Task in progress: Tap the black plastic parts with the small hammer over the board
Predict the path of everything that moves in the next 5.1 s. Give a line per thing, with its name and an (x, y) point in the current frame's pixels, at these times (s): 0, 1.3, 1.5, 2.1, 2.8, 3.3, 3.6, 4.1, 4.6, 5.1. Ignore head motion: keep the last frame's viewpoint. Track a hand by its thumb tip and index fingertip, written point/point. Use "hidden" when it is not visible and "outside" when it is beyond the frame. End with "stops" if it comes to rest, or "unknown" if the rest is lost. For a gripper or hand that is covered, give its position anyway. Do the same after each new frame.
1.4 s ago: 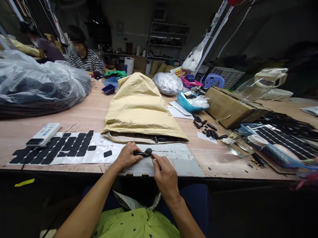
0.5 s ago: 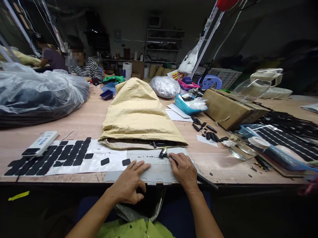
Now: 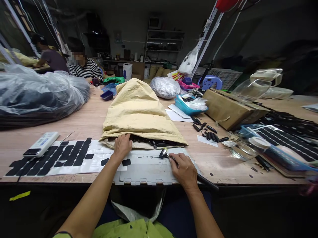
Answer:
small hammer: (168, 156) (152, 159) (148, 161) (150, 160) (164, 158) stops
black plastic part: hidden (137, 159) (137, 158) (138, 158) (143, 187) hidden hidden hidden hidden hidden
left hand: (130, 140)/(131, 138) (138, 161)/(140, 157) (138, 161)/(141, 157) (138, 161)/(140, 157) (141, 190)/(145, 184) (136, 197)/(141, 196) (138, 197)/(141, 196) (139, 197)/(141, 196) (140, 196)/(141, 196) (143, 166)/(140, 169)
right hand: (171, 157)/(170, 154) (156, 163)/(152, 156) (150, 165)/(144, 158) (155, 164)/(150, 156) (167, 159)/(164, 155) stops

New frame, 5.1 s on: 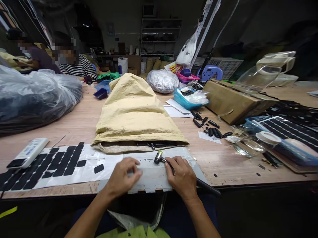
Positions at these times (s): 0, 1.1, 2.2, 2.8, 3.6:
small hammer: (164, 161) (169, 164) (146, 172) (184, 160) (184, 160)
left hand: (140, 173)/(137, 176) (136, 171)/(137, 166) (136, 171)/(137, 167) (138, 177)/(138, 172) (143, 211)/(142, 205)
right hand: (168, 163)/(166, 159) (174, 166)/(175, 165) (157, 180)/(149, 169) (190, 166)/(189, 161) (189, 166)/(188, 161)

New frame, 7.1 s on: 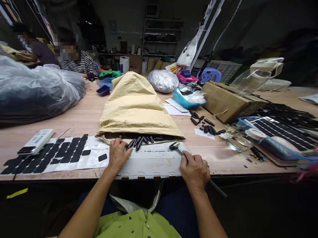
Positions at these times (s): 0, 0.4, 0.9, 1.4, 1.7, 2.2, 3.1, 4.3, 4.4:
small hammer: (180, 152) (182, 152) (156, 162) (151, 158) (155, 160) (177, 152) (177, 152) (149, 162) (153, 160)
black plastic part: (130, 145) (141, 159) (142, 157) (142, 157) (144, 157) (144, 159) hidden hidden hidden
black plastic part: hidden (120, 139) (120, 139) (120, 139) (120, 139) (120, 139) (118, 139) (139, 159) (141, 158)
left hand: (131, 148)/(128, 146) (138, 161)/(138, 157) (142, 160)/(142, 156) (142, 160)/(143, 156) (142, 160)/(142, 156) (143, 162)/(142, 158) (120, 140)/(117, 140) (141, 161)/(142, 158) (141, 161)/(142, 158)
right hand: (185, 156)/(185, 152) (185, 156)/(185, 153) (162, 168)/(158, 160) (158, 169)/(152, 159) (163, 168)/(157, 158) (183, 157)/(180, 152) (182, 157)/(180, 151) (159, 170)/(152, 161) (161, 169)/(154, 160)

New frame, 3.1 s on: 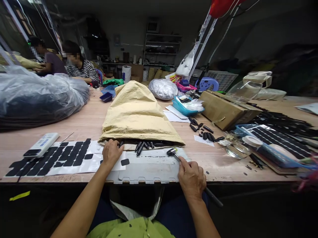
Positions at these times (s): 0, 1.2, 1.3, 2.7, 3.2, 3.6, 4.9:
small hammer: (177, 157) (149, 167) (153, 165) (178, 158) (178, 158) (173, 159) (175, 156)
black plastic part: (120, 143) (140, 164) (142, 163) hidden hidden hidden hidden
black plastic part: (140, 149) (140, 149) (140, 149) (140, 149) (140, 151) (142, 161) (141, 161)
left hand: (122, 144)/(119, 145) (142, 166)/(143, 163) (142, 166)/(143, 163) (146, 189)/(146, 182) (138, 154)/(137, 153) (139, 164)/(139, 161) (139, 164)/(140, 160)
right hand: (182, 163)/(181, 157) (159, 175)/(153, 166) (161, 174)/(155, 165) (183, 163)/(181, 158) (183, 163)/(181, 158) (176, 165)/(173, 158) (181, 161)/(177, 157)

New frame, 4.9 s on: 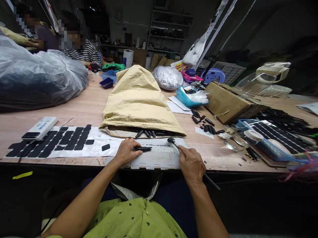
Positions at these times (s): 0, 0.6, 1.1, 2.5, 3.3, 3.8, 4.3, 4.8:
small hammer: (176, 145) (177, 144) (177, 144) (154, 150) (174, 148) stops
black plastic part: (143, 149) (147, 180) hidden hidden hidden hidden hidden hidden
black plastic part: (139, 134) (139, 134) (139, 133) (142, 147) (141, 152) hidden hidden hidden
black plastic part: hidden hidden hidden hidden hidden (148, 134) (143, 138) (144, 145)
left hand: (141, 152)/(141, 148) (142, 183)/(144, 177) (142, 134)/(138, 134) (141, 149)/(143, 146) (141, 155)/(143, 151) (152, 145)/(147, 146) (141, 143)/(140, 142) (139, 149)/(141, 144)
right hand: (181, 150)/(178, 146) (181, 149)/(179, 145) (181, 149)/(180, 144) (159, 156)/(154, 149) (180, 151)/(177, 147) stops

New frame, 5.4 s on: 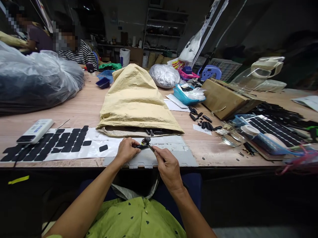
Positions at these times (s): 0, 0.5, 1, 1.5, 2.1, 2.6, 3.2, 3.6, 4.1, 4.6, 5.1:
left hand: (139, 149)/(140, 146) (139, 150)/(140, 146) (137, 152)/(141, 145) (137, 148)/(140, 145) (138, 146)/(141, 146) (138, 149)/(140, 146) (139, 149)/(140, 145) (139, 151)/(141, 147) (140, 153)/(142, 144) (140, 154)/(141, 138) (143, 152)/(142, 141)
right hand: (157, 151)/(152, 145) (156, 153)/(150, 146) (160, 153)/(155, 147) (161, 154)/(156, 148) (155, 152)/(149, 145) (160, 154)/(156, 146) (162, 157)/(158, 149) (162, 157)/(158, 151) (158, 159)/(153, 151) (156, 160)/(150, 152) (159, 156)/(154, 149)

